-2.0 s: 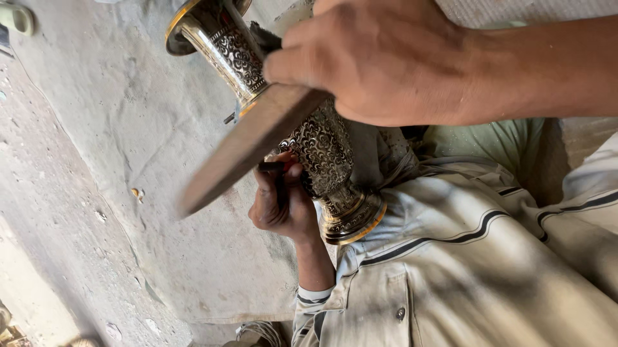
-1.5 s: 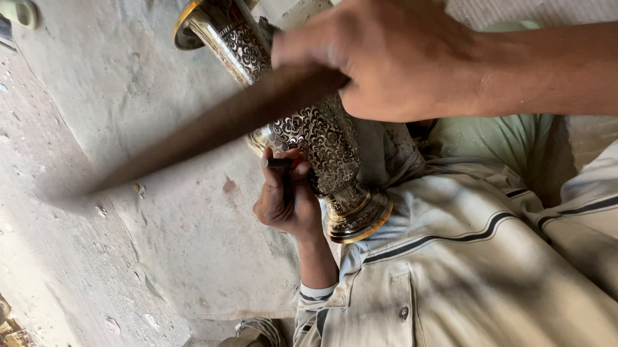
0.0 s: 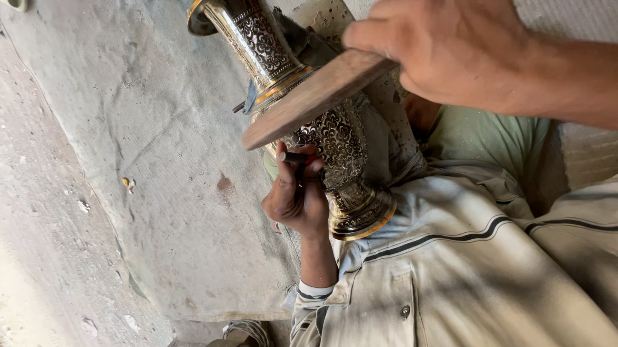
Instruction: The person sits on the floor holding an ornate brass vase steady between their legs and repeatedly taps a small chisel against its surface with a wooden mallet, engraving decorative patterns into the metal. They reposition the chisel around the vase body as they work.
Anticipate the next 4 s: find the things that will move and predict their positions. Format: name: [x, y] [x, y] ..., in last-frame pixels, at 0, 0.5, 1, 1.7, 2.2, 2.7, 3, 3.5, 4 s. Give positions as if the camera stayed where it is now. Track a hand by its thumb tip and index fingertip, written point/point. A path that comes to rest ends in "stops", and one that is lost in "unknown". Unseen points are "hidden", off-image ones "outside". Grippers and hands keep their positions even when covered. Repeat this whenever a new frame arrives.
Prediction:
flat wooden mallet: [333, 85] [282, 123] [231, 111] [222, 91] [269, 108] [299, 114] [305, 88] [300, 92] [394, 123]
small metal chisel with red band: [298, 158] [290, 164] [288, 167] [288, 168] [274, 169] [270, 166] [274, 160] [298, 150] [261, 155]
left hand: [311, 158]/[280, 144] [291, 170]/[272, 157] [294, 170]/[272, 152] [294, 172]/[274, 156] [287, 170]/[260, 153] [283, 170]/[261, 150] [273, 164]/[267, 146] [305, 156]/[283, 133] [274, 157]/[243, 139]
right hand: [400, 54]/[360, 43] [342, 70]/[331, 60] [356, 74]/[319, 68] [364, 71]/[323, 65] [343, 89]/[314, 70] [334, 77]/[337, 85] [348, 60]/[345, 52] [363, 69]/[352, 55] [442, 76]/[415, 69]

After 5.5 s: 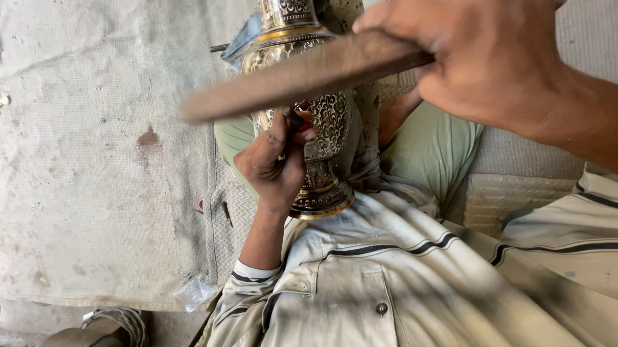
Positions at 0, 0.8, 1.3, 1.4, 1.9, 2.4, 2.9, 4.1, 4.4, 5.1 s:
flat wooden mallet: [328, 70] [371, 23] [319, 73] [311, 70] [314, 32] [392, 21] [335, 66] [329, 103] [440, 53] [460, 60]
small metal chisel with red band: [296, 121] [294, 123] [291, 126] [291, 125] [299, 124] [307, 113] [312, 114] [313, 138] [310, 133] [309, 134]
left hand: [297, 128]/[286, 99] [295, 129]/[287, 100] [295, 134]/[288, 104] [292, 135]/[286, 103] [299, 135]/[295, 105] [302, 130]/[302, 91] [309, 128]/[307, 95] [297, 143]/[298, 124] [302, 147]/[308, 124] [306, 141]/[307, 119]
right hand: [417, 62]/[389, 26] [400, 63]/[365, 37] [395, 74]/[375, 50] [390, 69]/[375, 43] [393, 67]/[386, 35] [382, 69]/[392, 43] [397, 68]/[390, 40] [432, 74]/[400, 62] [433, 75]/[400, 60] [436, 73]/[406, 63]

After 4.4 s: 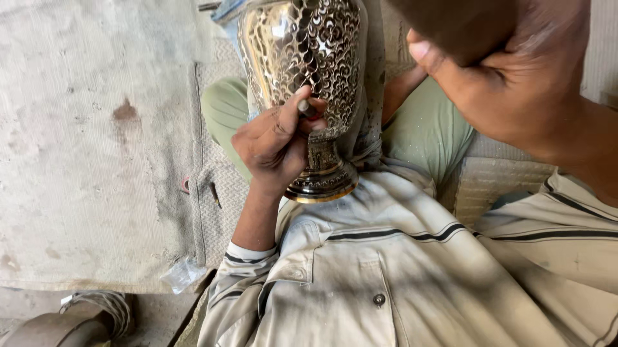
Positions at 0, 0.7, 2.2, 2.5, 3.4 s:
flat wooden mallet: [459, 24] [478, 33] [365, 58] [518, 23] [441, 20]
small metal chisel with red band: [308, 110] [306, 111] [300, 97] [306, 77] [305, 71]
left hand: [298, 125]/[307, 100] [302, 118]/[306, 95] [288, 108]/[302, 78] [302, 91]/[302, 51] [301, 93]/[300, 50]
right hand: [447, 49]/[415, 30] [449, 47]/[420, 34] [479, 69]/[460, 50] [465, 36]/[459, 29] [424, 64]/[432, 31]

